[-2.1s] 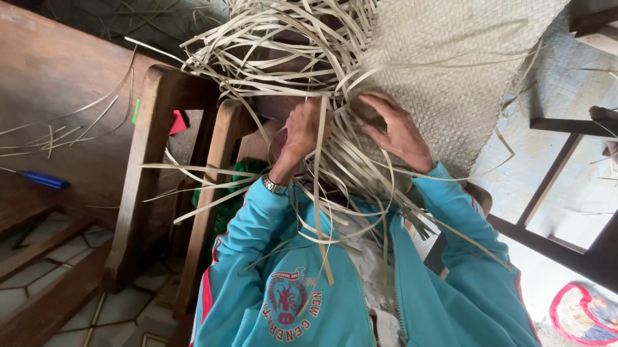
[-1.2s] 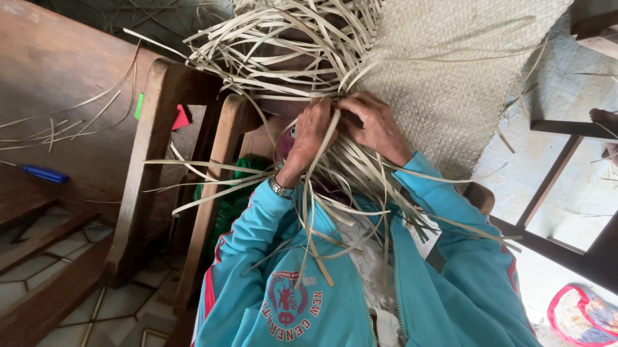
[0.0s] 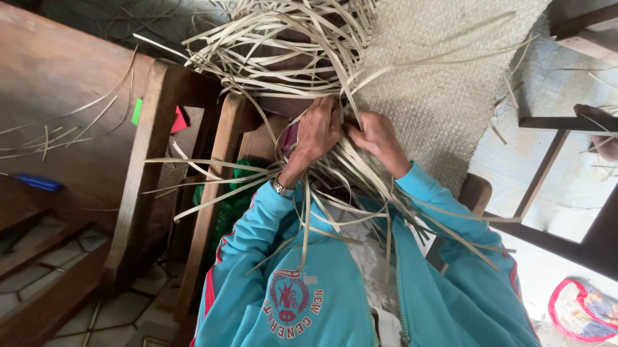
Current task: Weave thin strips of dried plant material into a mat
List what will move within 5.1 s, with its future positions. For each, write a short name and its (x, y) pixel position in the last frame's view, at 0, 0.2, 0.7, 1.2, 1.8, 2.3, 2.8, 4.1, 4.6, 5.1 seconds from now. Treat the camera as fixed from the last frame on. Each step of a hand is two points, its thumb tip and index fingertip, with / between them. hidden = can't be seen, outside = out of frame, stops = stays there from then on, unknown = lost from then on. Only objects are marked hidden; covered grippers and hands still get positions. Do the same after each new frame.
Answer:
right hand: (345, 127)/(356, 131) (344, 125)/(344, 125) (342, 111)/(338, 113) (351, 111)/(354, 102) (354, 119)/(356, 129) (352, 112)/(353, 117) (352, 102)/(355, 102) (358, 118)/(365, 120) (357, 79)/(357, 82) (349, 94)/(354, 87)

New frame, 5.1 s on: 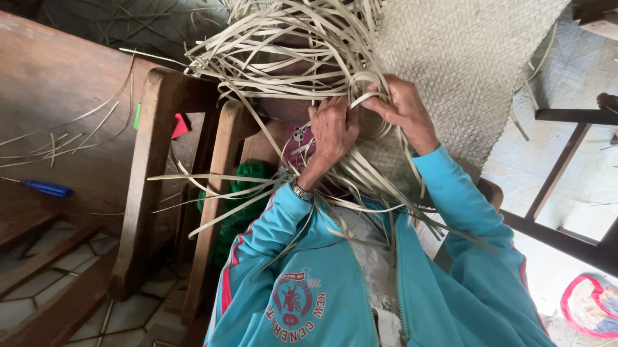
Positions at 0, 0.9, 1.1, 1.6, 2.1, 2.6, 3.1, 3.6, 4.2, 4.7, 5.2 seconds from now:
left hand: (352, 114)/(348, 114) (359, 107)/(349, 107) (356, 110)/(349, 113) (358, 114)/(352, 107) (361, 92)/(341, 112) (339, 116)/(332, 122) (337, 117)/(334, 117) (334, 120)/(335, 115) (341, 116)/(339, 115) (342, 115)/(339, 115) (349, 122)/(343, 116)
right hand: (354, 105)/(360, 97) outside/(573, 86) (377, 99)/(379, 89) (363, 113)/(361, 100) (437, 146)/(425, 112) (375, 106)/(364, 94) (368, 103)/(359, 98) (345, 115)/(341, 106) (349, 128)/(353, 125) (349, 120)/(358, 120) (354, 87)/(354, 100)

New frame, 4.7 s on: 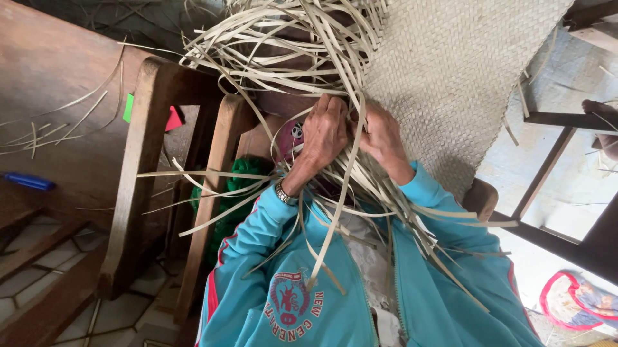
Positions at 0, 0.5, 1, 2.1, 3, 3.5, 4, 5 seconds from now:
left hand: (343, 115)/(341, 114) (350, 121)/(344, 115) (348, 117)/(346, 115) (356, 116)/(347, 118) (356, 108)/(351, 109) (355, 111)/(351, 110) (359, 122)/(352, 115) (358, 111)/(353, 107)
right hand: (350, 120)/(359, 120) (362, 87)/(361, 101) (362, 120)/(361, 121) (362, 104)/(361, 107) (366, 120)/(368, 116) (368, 126)/(368, 123) (371, 93)/(373, 98) (403, 123)/(378, 124)

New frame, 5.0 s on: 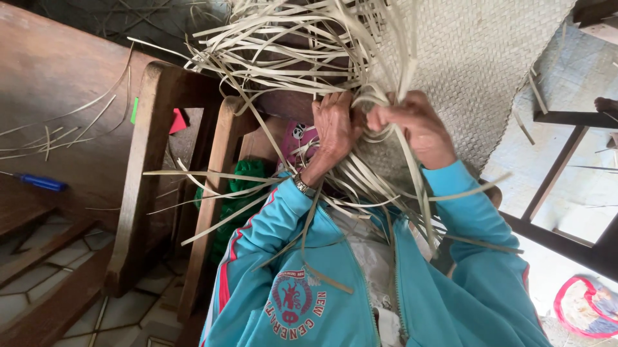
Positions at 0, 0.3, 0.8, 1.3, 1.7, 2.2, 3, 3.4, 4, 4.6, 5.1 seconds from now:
woven straw mat with loose strip ends: (421, 77) (423, 78) (423, 80) (423, 80) (423, 81) (418, 80) (431, 82) (436, 80) (433, 76) stops
left hand: (358, 113)/(352, 109) (360, 107)/(353, 104) (361, 110)/(352, 108) (358, 103)/(347, 107) (345, 102)/(337, 104) (330, 118)/(322, 120) (286, 149)/(279, 166) (344, 124)/(344, 106) (343, 111)/(332, 112) (340, 115)/(337, 117) (333, 119)/(336, 115)
right hand: (400, 123)/(376, 125) (613, 66)/(561, 98) (361, 106)/(367, 95) (506, 111)/(449, 133) (386, 94)/(368, 95) (358, 110)/(356, 103) (356, 130)/(349, 116) (356, 150)/(358, 144) (404, 163)/(395, 156) (415, 141)/(389, 116) (346, 110)/(341, 103)

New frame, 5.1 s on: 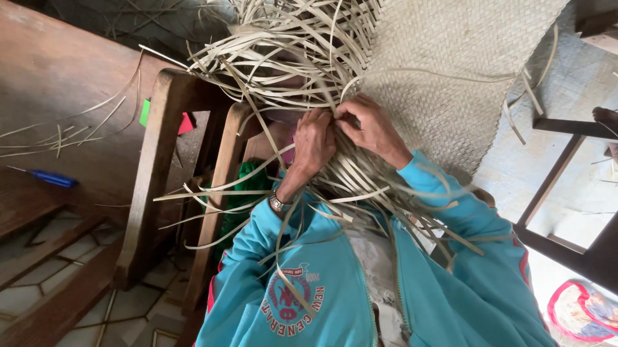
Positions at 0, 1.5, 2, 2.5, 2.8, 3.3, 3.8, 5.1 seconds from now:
left hand: (328, 129)/(331, 125) (345, 136)/(340, 130) (340, 132)/(342, 123) (347, 121)/(341, 120) (348, 122)/(342, 122) (352, 128)/(345, 127) (344, 122)/(343, 121) (355, 120)/(355, 111)
right hand: (339, 121)/(334, 115) (346, 124)/(346, 130) (350, 116)/(345, 105) (357, 133)/(353, 131) (353, 140)/(351, 136) (358, 102)/(354, 106) (363, 127)/(358, 118) (359, 105)/(356, 99)

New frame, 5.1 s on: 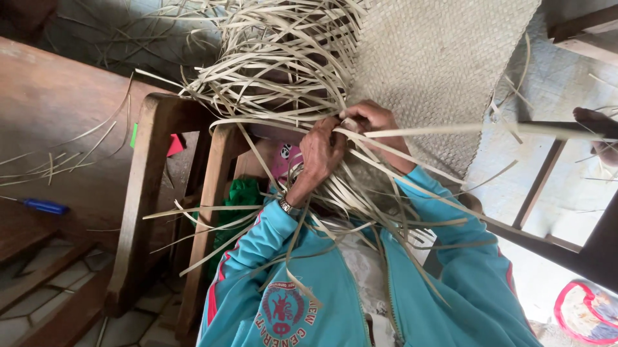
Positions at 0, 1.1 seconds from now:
left hand: (342, 134)/(342, 125) (329, 123)/(333, 121)
right hand: (345, 120)/(342, 114) (373, 135)/(363, 149)

